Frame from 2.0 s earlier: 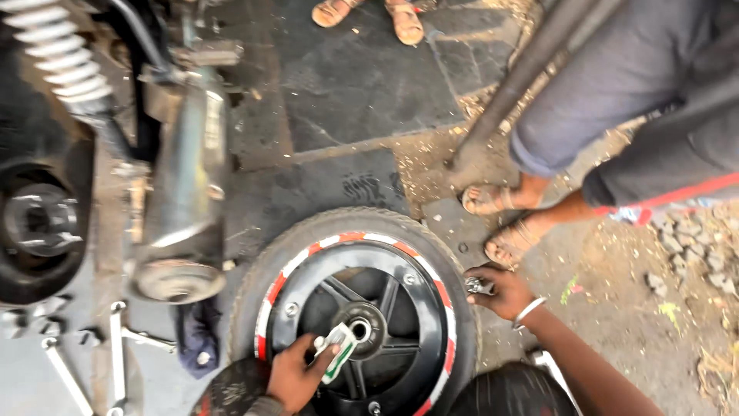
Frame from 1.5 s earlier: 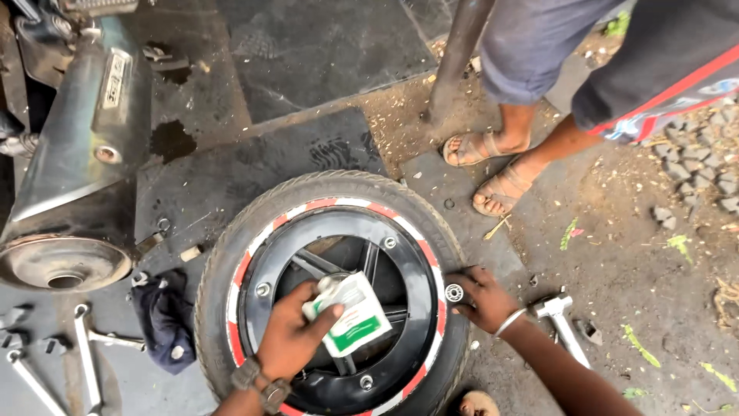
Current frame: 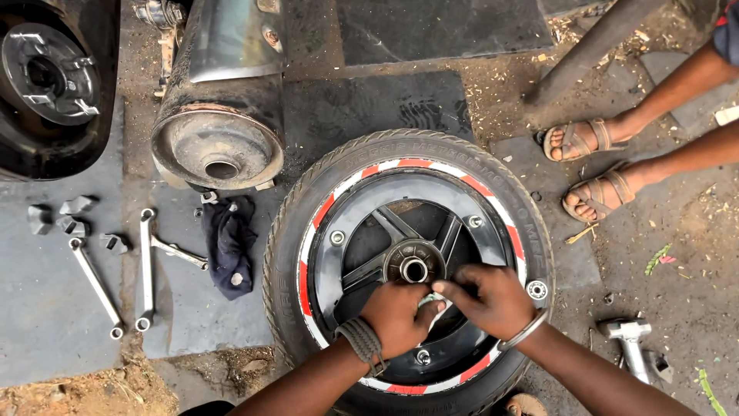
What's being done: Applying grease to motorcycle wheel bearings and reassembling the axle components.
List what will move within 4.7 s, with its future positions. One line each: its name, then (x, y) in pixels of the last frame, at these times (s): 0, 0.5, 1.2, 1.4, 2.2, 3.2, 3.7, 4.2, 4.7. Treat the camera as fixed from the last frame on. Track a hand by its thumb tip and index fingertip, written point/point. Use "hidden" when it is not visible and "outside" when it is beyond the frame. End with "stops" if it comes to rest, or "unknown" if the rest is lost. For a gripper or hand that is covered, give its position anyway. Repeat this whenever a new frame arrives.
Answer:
green and white grease pouch: (433, 305) (394, 356) (355, 355) (355, 337) (393, 280) (394, 300) (401, 314) (404, 317) (397, 307)
tiny grease pouch cap: hidden (426, 315) (389, 272) (377, 234) hidden hidden hidden hidden hidden
left hand: (442, 303)/(430, 300) (417, 329)/(414, 326) (378, 331)/(367, 338) (371, 319)/(364, 318) (390, 277)/(396, 271) (391, 293)/(391, 293) (399, 296)/(393, 295) (398, 299)/(396, 312) (395, 290)/(392, 277)
right hand: (442, 289)/(462, 290) (432, 319)/(421, 311) (390, 280)/(390, 266) (383, 243)/(386, 226) (402, 289)/(393, 276) (402, 296)/(384, 280) (403, 296)/(393, 284) (403, 294)/(392, 289) (402, 288)/(391, 276)

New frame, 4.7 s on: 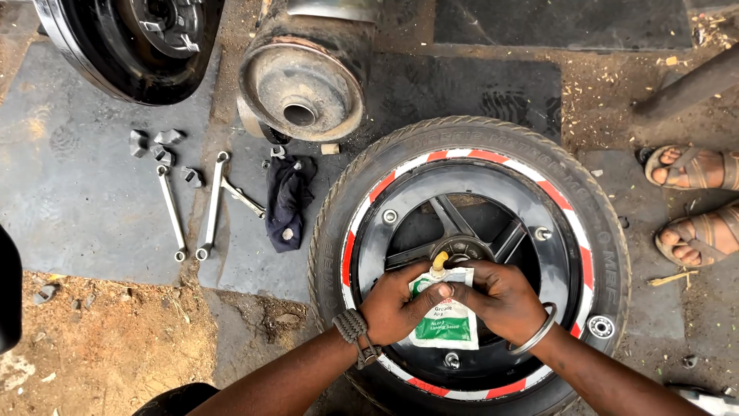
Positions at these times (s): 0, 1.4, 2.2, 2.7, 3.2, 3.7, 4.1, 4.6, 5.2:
small steel ball bearing: (600, 327) hidden (594, 301) (624, 335) (595, 326) (569, 311) (558, 309) (547, 320) (539, 318)
green and white grease pouch: (443, 309) (372, 271) (376, 247) stops
left hand: (446, 291)/(445, 277) (373, 265)/(369, 241) (590, 320)/(604, 291) (617, 359)/(633, 311) (594, 359)/(606, 307) (568, 341)/(578, 286) (560, 338)/(564, 294) (542, 346)/(562, 299) (532, 346)/(547, 297)
right hand: (452, 291)/(443, 277) (557, 313)/(542, 270) (661, 404)/(672, 359) outside/(652, 344) (607, 410)/(629, 339) (573, 390)/(587, 310) (569, 378)/(580, 305) (577, 389)/(584, 311) outside/(579, 361)

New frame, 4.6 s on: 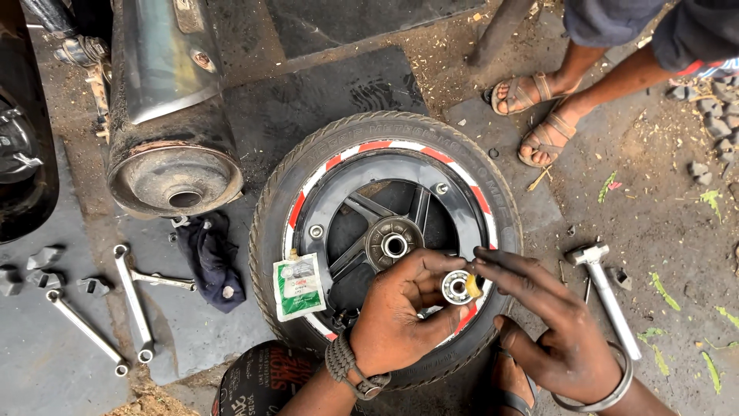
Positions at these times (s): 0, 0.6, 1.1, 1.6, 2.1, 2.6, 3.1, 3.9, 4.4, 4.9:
small steel ball bearing: (458, 287) (452, 288) (446, 274) (442, 278) (446, 279) (443, 284) (441, 282) (436, 276) (435, 274) (445, 283)
left hand: (463, 311)/(461, 263) (457, 314)/(451, 265) (462, 305)/(450, 249) (456, 302)/(444, 262) (456, 307)/(450, 251) (454, 310)/(446, 264) (456, 311)/(448, 264) (451, 300)/(433, 254) (445, 300)/(437, 256) (452, 310)/(444, 268)
right hand: (503, 329)/(480, 266) (547, 354)/(491, 313) (497, 362)/(492, 256) (499, 359)/(479, 276) (500, 347)/(472, 265) (516, 338)/(492, 277) (500, 362)/(498, 277) (494, 359)/(502, 259) (485, 357)/(473, 275) (473, 361)/(465, 272)

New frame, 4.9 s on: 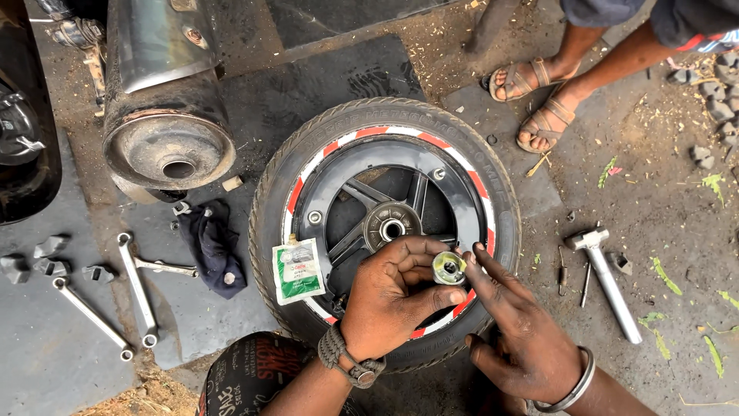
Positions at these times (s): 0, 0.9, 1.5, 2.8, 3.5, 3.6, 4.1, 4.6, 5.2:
small steel ball bearing: (449, 268) (450, 272) (456, 282) (435, 262) (451, 271) (452, 273) (440, 260) (453, 276) (446, 274)
left hand: (456, 294)/(447, 253) (460, 298)/(446, 258) (462, 310)/(445, 264) (446, 289)/(425, 253) (451, 294)/(447, 237) (452, 296)/(453, 248) (446, 287)/(437, 246) (462, 302)/(455, 247) (456, 299)/(454, 248)
right hand: (478, 347)/(469, 257) (473, 364)/(472, 262) (492, 351)/(475, 253) (509, 391)/(508, 251) (492, 354)/(503, 244) (492, 355)/(498, 246) (492, 347)/(504, 252) (493, 349)/(500, 253) (484, 354)/(477, 260)

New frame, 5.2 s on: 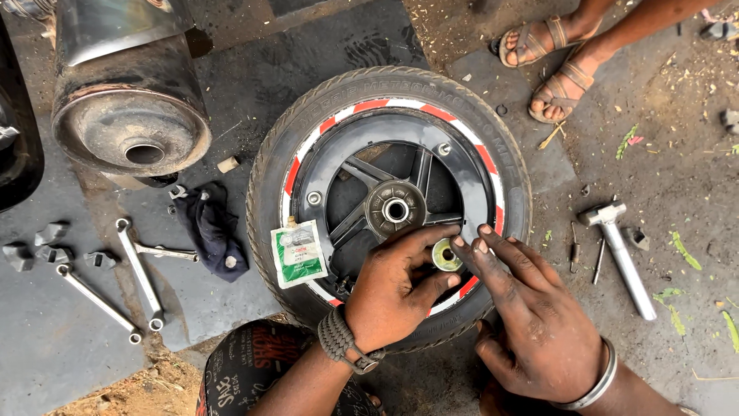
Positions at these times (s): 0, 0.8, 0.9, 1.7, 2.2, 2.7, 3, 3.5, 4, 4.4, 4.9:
small steel ball bearing: (447, 254) (436, 249) (441, 247) (436, 241) (433, 236) (439, 247) (438, 243) (447, 243) (449, 255) (444, 242) (450, 244)
left hand: (457, 281)/(457, 227) (456, 270)/(435, 226) (461, 271)/(439, 218) (447, 263)/(439, 218) (446, 266)/(438, 204) (449, 271)/(447, 223) (452, 268)/(447, 222) (451, 268)/(450, 216) (454, 278)/(455, 234) (463, 272)/(449, 210) (461, 270)/(456, 218)
right hand: (487, 336)/(480, 240) (492, 324)/(497, 223) (493, 324)/(506, 221) (473, 329)/(468, 233) (488, 315)/(494, 221) (484, 321)/(476, 231) (479, 324)/(470, 232) (503, 303)/(521, 204) (499, 307)/(491, 231) (507, 306)/(515, 219) (492, 322)/(486, 227)

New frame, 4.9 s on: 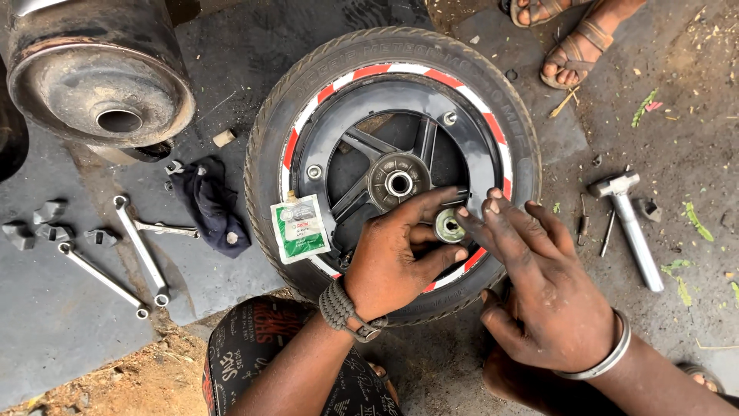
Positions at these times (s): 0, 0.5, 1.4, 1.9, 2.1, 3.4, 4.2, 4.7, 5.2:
small steel ball bearing: (450, 225) (449, 222) (449, 236) (430, 221) (442, 222) (442, 228) (430, 220) (422, 219) (430, 225)
left hand: (461, 252)/(458, 197) (464, 248)/(457, 201) (461, 264)/(463, 211) (455, 246)/(435, 193) (449, 246)/(454, 196) (456, 254)/(451, 193) (446, 248)/(441, 197) (439, 244)/(428, 201) (448, 249)/(435, 216)
right hand: (493, 306)/(490, 208) (480, 308)/(474, 215) (493, 295)/(476, 220) (499, 283)/(502, 191) (487, 284)/(480, 201) (483, 294)/(478, 210) (477, 289)/(478, 201) (480, 288)/(472, 202) (478, 273)/(447, 217)

